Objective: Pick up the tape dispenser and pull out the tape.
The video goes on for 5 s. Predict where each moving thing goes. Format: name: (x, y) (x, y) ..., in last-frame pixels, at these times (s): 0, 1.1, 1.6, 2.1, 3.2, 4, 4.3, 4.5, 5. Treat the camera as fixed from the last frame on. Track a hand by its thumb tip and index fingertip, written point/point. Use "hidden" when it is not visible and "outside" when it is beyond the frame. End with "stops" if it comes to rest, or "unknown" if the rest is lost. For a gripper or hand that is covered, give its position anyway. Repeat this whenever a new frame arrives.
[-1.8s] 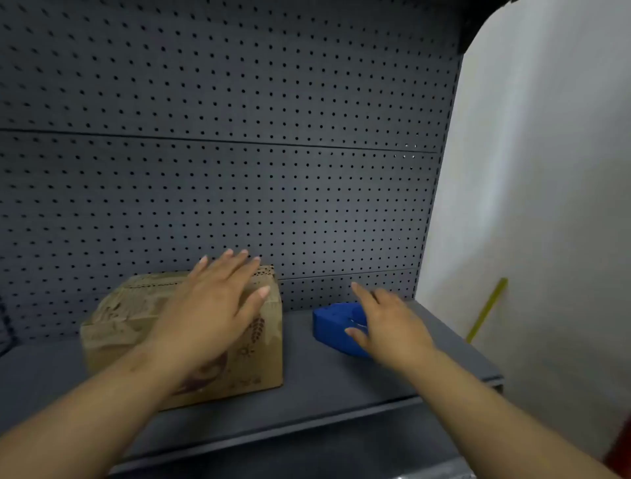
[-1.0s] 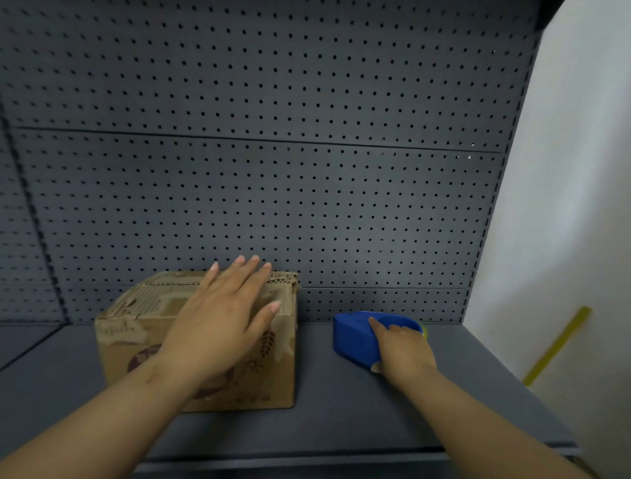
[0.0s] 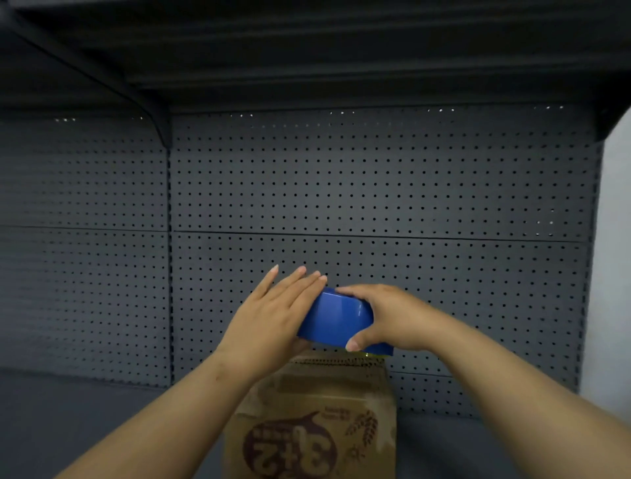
blue tape dispenser with yellowish tape roll: (342, 321) (307, 318) (306, 299) (293, 298) (273, 298) (331, 296) (363, 303) (357, 312) (341, 313)
left hand: (311, 349)/(317, 282) (293, 338)/(298, 297) (280, 301)/(268, 254) (257, 277)/(272, 292) (249, 280)/(257, 287) (288, 270)/(297, 282) (271, 273)/(274, 282) (267, 285)/(274, 295) (243, 278)/(248, 286)
right hand: (341, 343)/(329, 287) (321, 343)/(317, 280) (323, 315)/(318, 263) (316, 315)/(308, 264) (298, 322)/(288, 268) (364, 322)/(351, 269) (388, 334)/(380, 280) (382, 342)/(370, 280) (361, 341)/(335, 279)

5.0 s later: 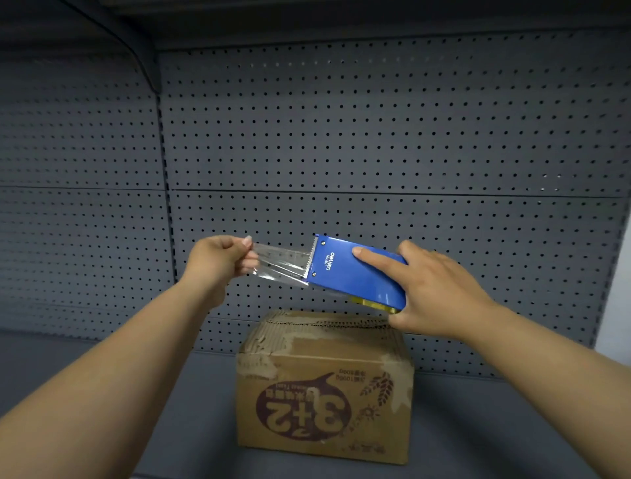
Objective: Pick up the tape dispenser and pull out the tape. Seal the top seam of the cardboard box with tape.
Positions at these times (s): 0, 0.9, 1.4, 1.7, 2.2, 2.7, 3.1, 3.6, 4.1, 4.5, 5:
blue tape dispenser with yellowish tape roll: (360, 274) (340, 301) (337, 301) (337, 300) (345, 307) (356, 305) (433, 311) (438, 322) (440, 325) (472, 337) (508, 352)
left hand: (249, 238)/(255, 246) (252, 309)/(247, 316) (262, 325)/(273, 333) (256, 295)/(257, 303) (297, 327)/(297, 309) (296, 326)/(296, 308) (300, 328)/(300, 311) (324, 329)/(332, 313) (379, 336)/(379, 319) stops
right hand: (380, 303)/(352, 237) (361, 312)/(319, 264) (355, 312)/(314, 266) (353, 311)/(313, 267) (365, 318)/(316, 277) (388, 319)/(333, 275) (460, 329)/(407, 279) (459, 336)/(413, 287) (458, 343)/(421, 297) (495, 359)/(457, 304) (534, 378)/(482, 324)

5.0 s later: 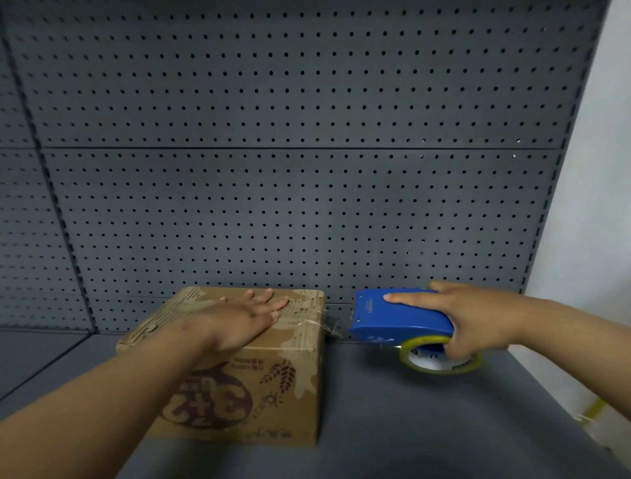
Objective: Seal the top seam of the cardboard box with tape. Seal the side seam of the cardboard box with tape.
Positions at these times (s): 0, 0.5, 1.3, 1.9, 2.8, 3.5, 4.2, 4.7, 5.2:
blue tape dispenser with yellowish tape roll: (407, 323) (384, 334) (449, 327) (365, 269) (205, 208) (153, 255) outside outside (1, 314)
left hand: (278, 309)/(290, 292) (279, 311)/(290, 295) (278, 308)/(291, 293) (329, 343)/(321, 344) (235, 177)/(251, 198) (216, 229)/(213, 223) (120, 241)/(113, 244) (106, 227)/(100, 234) (159, 268)/(151, 275)
right hand: (434, 348)/(380, 294) (400, 344)/(341, 309) (451, 339)/(403, 303) (372, 294)/(358, 230) (205, 257)/(214, 168) (170, 312)/(131, 203) (7, 368)/outside outside outside/(16, 266)

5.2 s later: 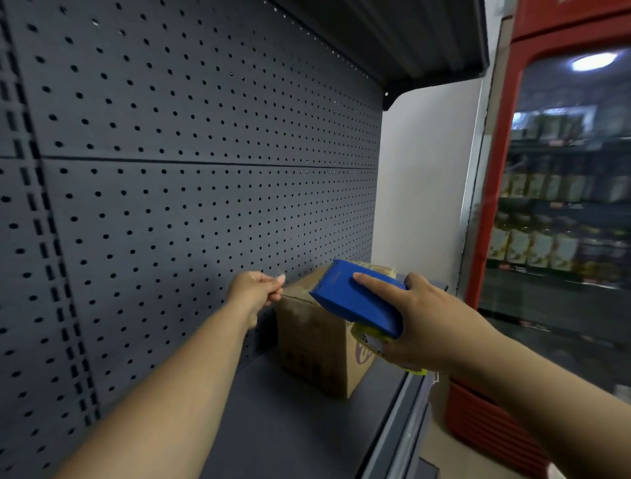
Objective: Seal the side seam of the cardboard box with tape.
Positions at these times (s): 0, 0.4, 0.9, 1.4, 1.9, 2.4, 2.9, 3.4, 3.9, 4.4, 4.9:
blue tape dispenser with yellowish tape roll: (363, 304) (344, 297) (344, 301) (345, 303) (374, 323) (414, 356) (416, 365) (436, 377) (410, 377) (432, 341) (423, 292)
left hand: (285, 277)/(283, 285) (285, 281)/(281, 289) (285, 286)/(274, 286) (306, 293)/(313, 281) (304, 294)/(311, 290) (310, 295)/(309, 287) (371, 298)/(347, 285) (356, 303)/(340, 289) (361, 307)/(341, 289) (363, 308)/(335, 286) (363, 327)/(328, 292)
right hand: (363, 344)/(352, 264) (349, 335)/(329, 264) (346, 331)/(331, 266) (348, 333)/(332, 268) (378, 359)/(363, 283) (414, 401)/(406, 320) (413, 411)/(410, 332) (437, 427)/(431, 339) (401, 390)/(384, 336) (421, 351)/(410, 301) (415, 303)/(416, 253)

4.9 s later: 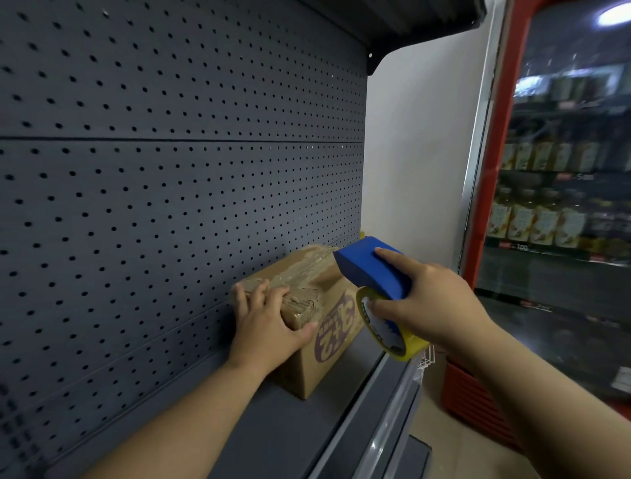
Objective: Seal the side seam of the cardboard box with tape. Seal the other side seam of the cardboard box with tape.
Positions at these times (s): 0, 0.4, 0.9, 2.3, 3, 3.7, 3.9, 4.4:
blue tape dispenser with yellowish tape roll: (377, 283) (357, 247) (408, 200) (393, 204) (379, 208) (394, 229) (384, 236) (383, 243)
left hand: (318, 321)/(286, 282) (259, 265)/(255, 264) (301, 198)/(292, 211) (348, 198)/(350, 198) (334, 201)/(338, 197) (318, 207)/(306, 211) (311, 228)/(297, 232) (308, 243)/(303, 250)
right hand: (366, 296)/(372, 238) (347, 264)/(355, 209) (408, 230)/(411, 175) (386, 229)/(394, 188) (374, 225)/(387, 185) (396, 245)/(393, 202) (386, 250)/(381, 209) (385, 255)/(378, 218)

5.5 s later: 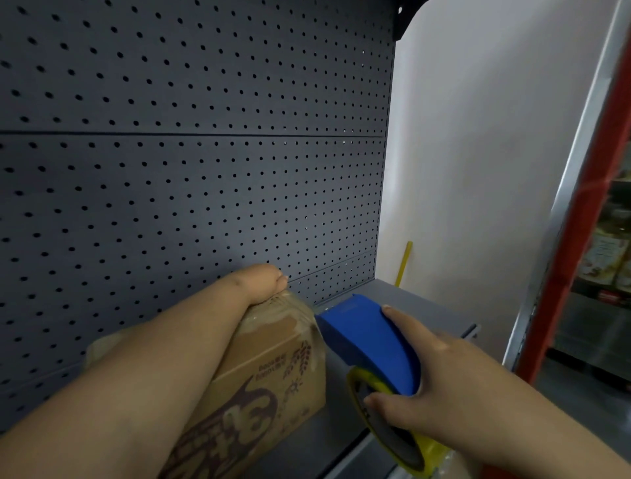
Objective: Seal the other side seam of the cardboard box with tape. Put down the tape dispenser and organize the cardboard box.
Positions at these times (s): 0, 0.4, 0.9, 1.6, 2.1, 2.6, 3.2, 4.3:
blue tape dispenser with yellowish tape roll: (375, 358) (379, 381) (383, 393) (406, 409) (399, 361) (384, 421) (391, 295) (348, 325)
left hand: (284, 273)/(271, 291) (291, 273)/(277, 274) (324, 302)/(320, 304) (321, 304)/(312, 313) (319, 301)/(313, 316) (312, 301)/(304, 322) (334, 350)/(322, 348) (211, 300)/(204, 275)
right hand: (356, 398)/(373, 288) (358, 419)/(378, 316) (362, 425)/(366, 321) (390, 442)/(368, 341) (379, 382)/(352, 314) (373, 419)/(339, 356) (379, 303)/(382, 256) (316, 275)/(310, 263)

